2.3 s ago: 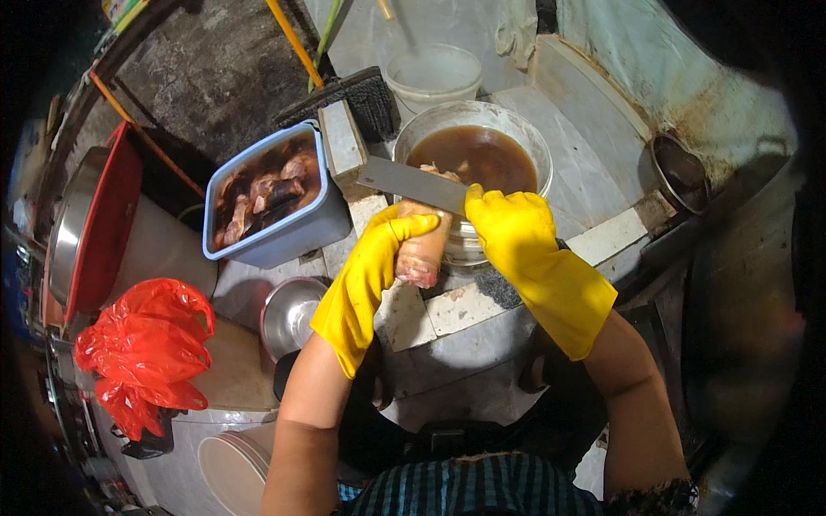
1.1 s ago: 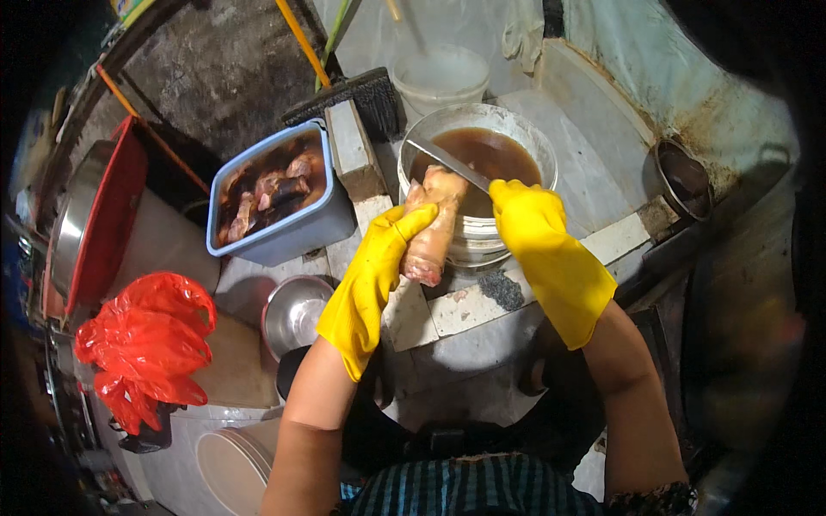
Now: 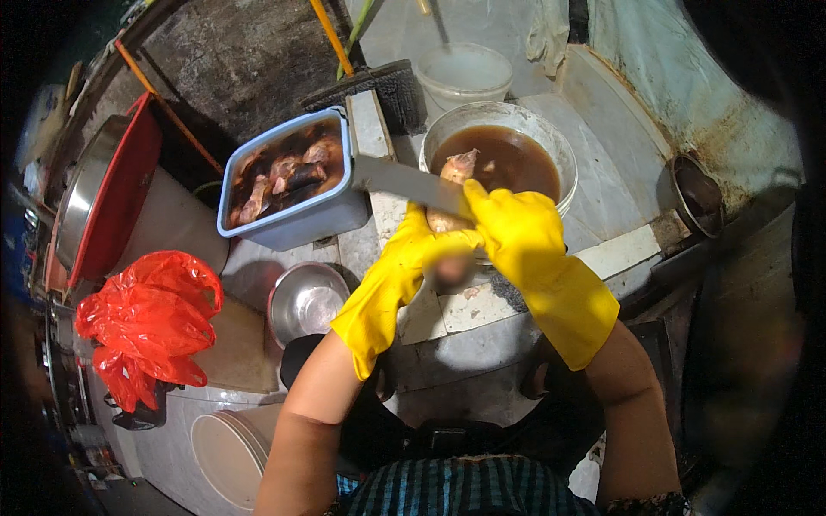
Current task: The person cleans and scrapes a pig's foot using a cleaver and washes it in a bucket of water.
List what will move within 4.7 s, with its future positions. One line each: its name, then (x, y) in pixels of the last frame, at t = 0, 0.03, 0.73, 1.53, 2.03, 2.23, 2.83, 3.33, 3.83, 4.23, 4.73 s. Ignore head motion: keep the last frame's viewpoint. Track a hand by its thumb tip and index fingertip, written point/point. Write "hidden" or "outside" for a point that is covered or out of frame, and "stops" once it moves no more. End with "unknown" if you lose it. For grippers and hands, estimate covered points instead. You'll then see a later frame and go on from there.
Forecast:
pig's foot: (450, 217) (451, 216) (438, 216) (447, 221) (445, 219) (448, 221) (455, 221) (461, 214) (475, 218) stops
steel cleaver: (413, 184) (417, 174) (484, 151) (475, 153) (475, 157) (468, 159) (474, 166) (478, 153) (489, 163) (457, 173) (460, 163)
left hand: (470, 234)/(451, 194) (471, 229)/(447, 188) (447, 209)/(443, 202) (462, 247)/(459, 195) (458, 250)/(450, 197) (459, 254)/(453, 197) (457, 249)/(449, 192) (453, 244)/(442, 189) (460, 244)/(449, 193) (454, 232)/(446, 188) (455, 234)/(445, 191)
right hand: (479, 219)/(474, 185) (480, 215)/(476, 183) (497, 198)/(494, 205) (498, 213)/(498, 209) (506, 211)/(497, 212) (503, 215)/(501, 206) (513, 222)/(521, 224) (516, 211)/(521, 203) (520, 203)/(531, 203) (518, 210)/(519, 203) (515, 205)/(519, 197)

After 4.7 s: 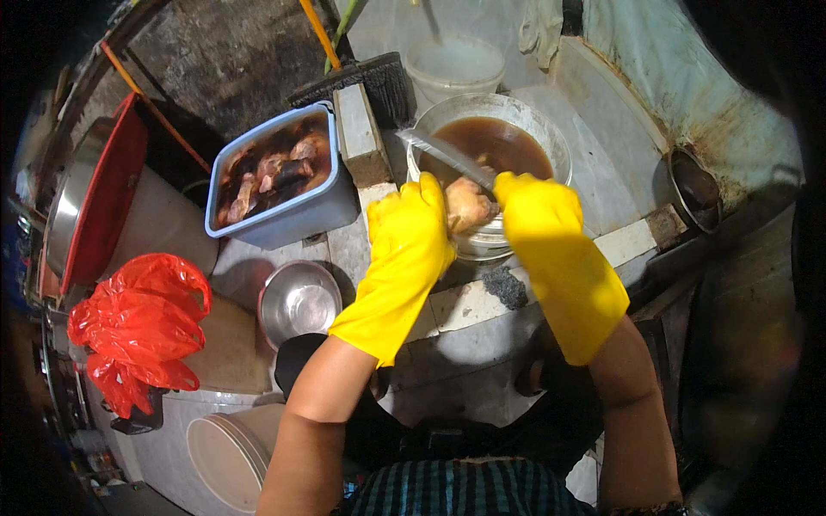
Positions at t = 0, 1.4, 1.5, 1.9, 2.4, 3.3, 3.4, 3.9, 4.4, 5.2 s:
pig's foot: (462, 209) (446, 201) (448, 200) (448, 203) (448, 202) (455, 204) (454, 202) (452, 206) (449, 208) (449, 179)
steel cleaver: (447, 157) (444, 145) (447, 147) (442, 146) (436, 141) (447, 131) (449, 126) (485, 125) (463, 136) (514, 119)
left hand: (443, 232)/(431, 187) (435, 232)/(414, 176) (436, 232)/(416, 176) (436, 234)/(417, 178) (435, 235)/(418, 185) (440, 238)/(425, 190) (440, 234)/(423, 184) (437, 238)/(417, 176) (429, 230)/(420, 170) (425, 201)/(418, 137)
right hand: (505, 201)/(509, 192) (500, 188)/(503, 178) (496, 192)/(498, 182) (492, 193)/(495, 187) (486, 188)/(492, 182) (486, 179)/(495, 179) (487, 175)/(496, 178) (515, 162)/(523, 161) (498, 172)/(495, 181) (536, 160)/(539, 164)

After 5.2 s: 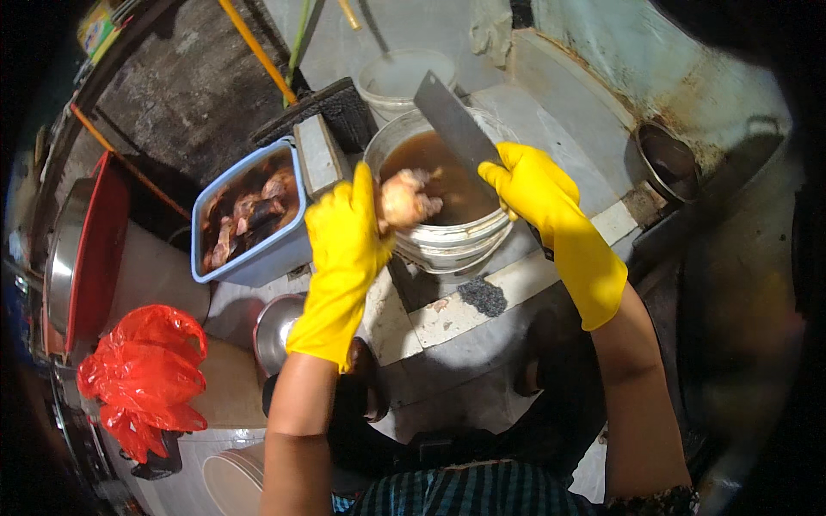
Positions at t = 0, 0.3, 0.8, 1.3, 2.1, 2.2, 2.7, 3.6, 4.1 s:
pig's foot: (400, 203) (365, 175) (383, 182) (392, 193) (401, 208) (404, 205) (399, 207) (405, 205) (410, 208)
steel cleaver: (458, 130) (495, 137) (446, 130) (462, 121) (416, 149) (424, 146) (396, 200) (400, 202) (393, 192)
left hand: (382, 228)/(363, 168) (403, 180)/(395, 168) (393, 215)/(367, 154) (401, 226)/(356, 164) (393, 233)/(374, 176) (393, 235)/(376, 176) (392, 233)/(375, 195) (395, 225)/(387, 200) (397, 236)/(375, 199)
right hand: (486, 168)/(492, 171) (518, 181)/(522, 181) (479, 160)/(480, 150) (483, 172)/(484, 173) (444, 192)/(443, 191) (449, 191)/(449, 190) (467, 225)/(460, 204) (472, 234)/(466, 211) (461, 230)/(455, 211)

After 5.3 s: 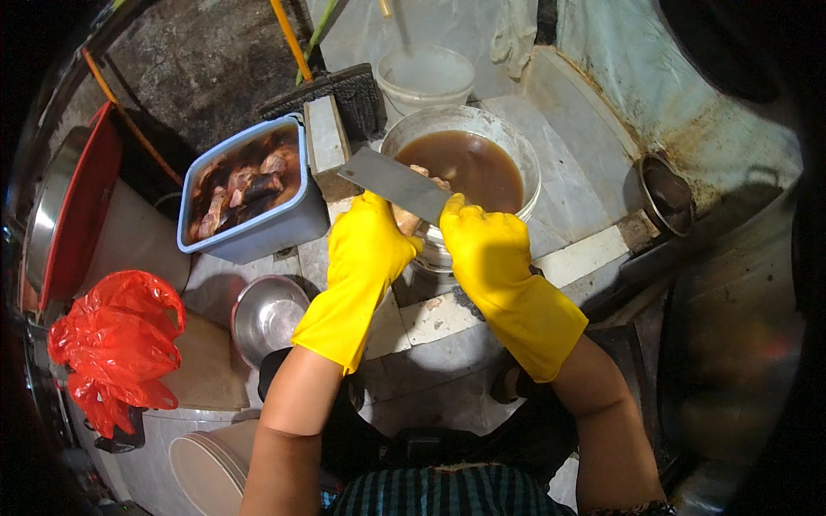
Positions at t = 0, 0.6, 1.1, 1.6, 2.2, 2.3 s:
pig's foot: (412, 206) (417, 203) (422, 208) (410, 213) (477, 236) (478, 235)
steel cleaver: (396, 184) (439, 158) (460, 164) (460, 143) (526, 115) (526, 113)
left hand: (412, 236)/(387, 183) (410, 246)/(385, 187) (409, 247)/(392, 184) (400, 243)/(390, 184) (495, 244)/(489, 193) (503, 257)/(500, 199)
right hand: (459, 227)/(458, 200) (470, 193)/(470, 182) (487, 199)/(488, 194) (500, 198)/(498, 203) (514, 184)/(503, 177) (510, 185)/(505, 179)

